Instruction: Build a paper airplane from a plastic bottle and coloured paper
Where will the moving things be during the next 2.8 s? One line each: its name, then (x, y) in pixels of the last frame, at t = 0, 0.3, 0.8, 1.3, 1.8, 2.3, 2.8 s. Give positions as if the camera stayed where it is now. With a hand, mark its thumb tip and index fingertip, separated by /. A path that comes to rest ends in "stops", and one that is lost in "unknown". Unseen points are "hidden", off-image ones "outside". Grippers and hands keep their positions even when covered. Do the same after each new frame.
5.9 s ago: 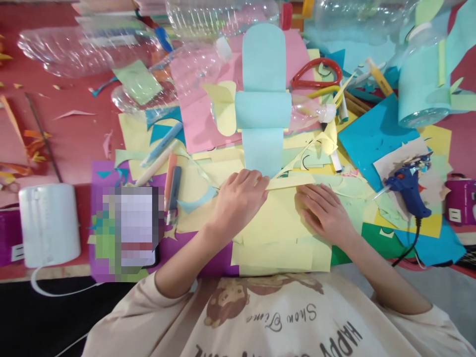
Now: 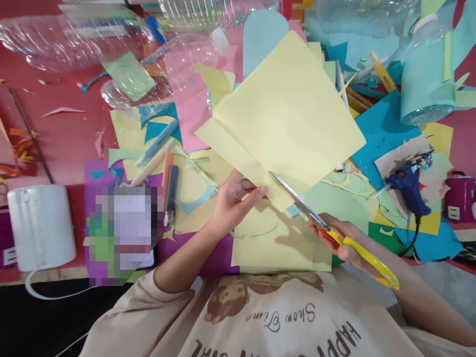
pale yellow paper sheet: (283, 121) (280, 125) (272, 142) (278, 147) (279, 146) (279, 145) (280, 141)
scissors with red and yellow handles: (329, 229) (328, 229) (327, 229) (326, 229) (321, 226) (320, 226) (317, 226)
left hand: (268, 188)/(261, 175) (268, 187)/(261, 173) (270, 190)/(263, 172) (273, 196)/(269, 171) (273, 194)/(267, 166) (273, 193)/(268, 164) (272, 194)/(263, 160)

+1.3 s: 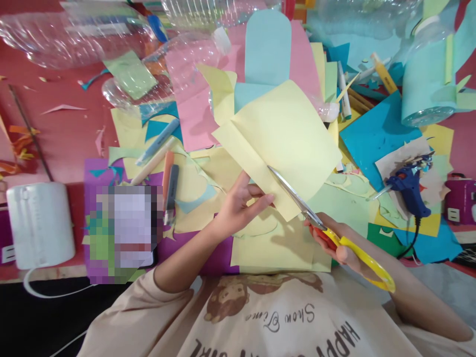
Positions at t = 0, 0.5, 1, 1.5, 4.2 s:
pale yellow paper sheet: (279, 147) (280, 146) (281, 145) (281, 141) (297, 191)
left hand: (274, 196)/(270, 171) (273, 194)/(268, 166) (274, 194)/(269, 164) (272, 194)/(264, 160) (266, 194)/(276, 171)
right hand: (334, 255)/(305, 230) (331, 248)/(302, 231) (325, 249)/(301, 229) (325, 247)/(300, 228) unknown

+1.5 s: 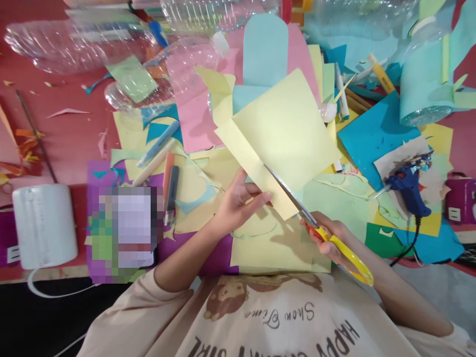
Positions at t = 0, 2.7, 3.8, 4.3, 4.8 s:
pale yellow paper sheet: (279, 142) (296, 191) (305, 194) stops
scissors with red and yellow handles: (316, 226) hidden hidden hidden (346, 214)
left hand: (271, 194)/(262, 160) (265, 194)/(274, 171) (267, 201)/(275, 177) (266, 201)/(274, 177) (268, 200)/(278, 177)

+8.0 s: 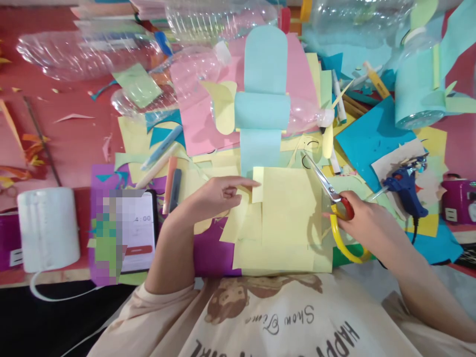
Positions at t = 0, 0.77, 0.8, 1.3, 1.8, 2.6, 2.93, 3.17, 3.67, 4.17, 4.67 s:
pale yellow paper strip: (235, 218) (224, 185) (224, 185) (224, 185) (224, 185) hidden hidden hidden hidden hidden hidden
scissors with red and yellow handles: (337, 203) (333, 190) stops
bottle airplane with rounded blue wings and yellow tail: (263, 111) (263, 111) (263, 111) (264, 101) (299, 90) (273, 148) (273, 147) (272, 147) (272, 147) (277, 147) (277, 146)
dark blue hot glue gun: (403, 186) (403, 186) (403, 186) (403, 186) (403, 186) (403, 186) (405, 184) (415, 181) (435, 187) (339, 186) (314, 182)
left hand: (238, 198)/(256, 186) (220, 167)/(222, 144) (221, 167)/(221, 143) (220, 163)/(224, 143) (218, 165)/(220, 141) (241, 168)/(224, 140) (241, 169)/(224, 141) (240, 169)/(224, 141) (240, 168)/(224, 140) (245, 173)/(226, 142) (246, 174)/(226, 142)
right hand: (329, 213)/(340, 205) (333, 163)/(341, 154) (332, 156)/(337, 147) (298, 128)/(300, 95) (330, 124)/(338, 90) (390, 178)/(411, 151) (391, 192)/(409, 177) (397, 186)/(410, 179) (401, 190)/(399, 186) (319, 194)/(319, 206) (298, 191)/(305, 203)

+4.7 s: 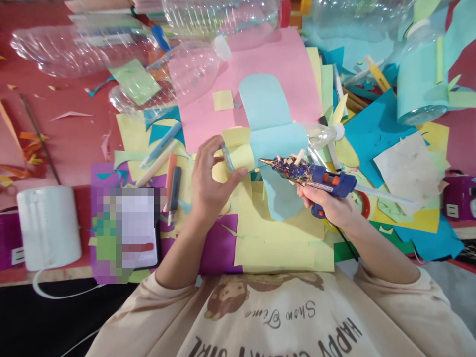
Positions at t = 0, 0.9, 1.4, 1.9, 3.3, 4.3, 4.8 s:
bottle airplane with rounded blue wings and yellow tail: (278, 143) (278, 144) (278, 144) (277, 144) (277, 143) (272, 137) (270, 132)
dark blue hot glue gun: (316, 178) (330, 176) (344, 173) (359, 171) (338, 172) (374, 176) (404, 170)
left hand: (247, 171)/(227, 139) (245, 170)/(226, 140) (245, 170)/(226, 139) (244, 169)/(226, 139) (244, 168)/(226, 139) (237, 164)/(219, 133) (219, 164)/(216, 148)
right hand: (299, 188)/(306, 200) (311, 186)/(322, 203) (321, 184)/(330, 199) (333, 181)/(339, 199) (315, 183)/(325, 202) (349, 182)/(341, 187) (386, 181)/(401, 176)

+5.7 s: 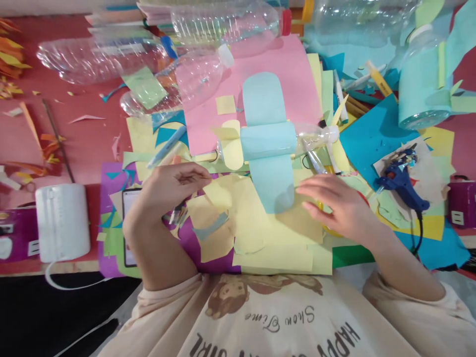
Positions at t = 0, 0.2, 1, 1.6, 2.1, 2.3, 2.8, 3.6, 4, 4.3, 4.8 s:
pale yellow paper strip: (219, 193) (207, 201) (281, 145) (271, 149) (269, 145) (268, 145) stops
left hand: (213, 180)/(209, 181) (205, 189)/(204, 193) (226, 152)/(216, 131) (248, 160)/(209, 124) (247, 157)/(212, 125) (247, 156)/(212, 124) (256, 156)/(214, 115) (257, 153)/(214, 121) (250, 153)/(214, 123) (257, 156)/(216, 124) (252, 153)/(220, 121)
right hand: (306, 203)/(294, 196) (293, 211)/(282, 208) (300, 143)/(307, 158) (287, 147)/(296, 160) (309, 141)/(305, 140) (292, 160)/(283, 138) (285, 170)/(277, 146) (272, 179)/(266, 150) (286, 174)/(275, 148) (277, 176)/(270, 149) (293, 171)/(282, 149)

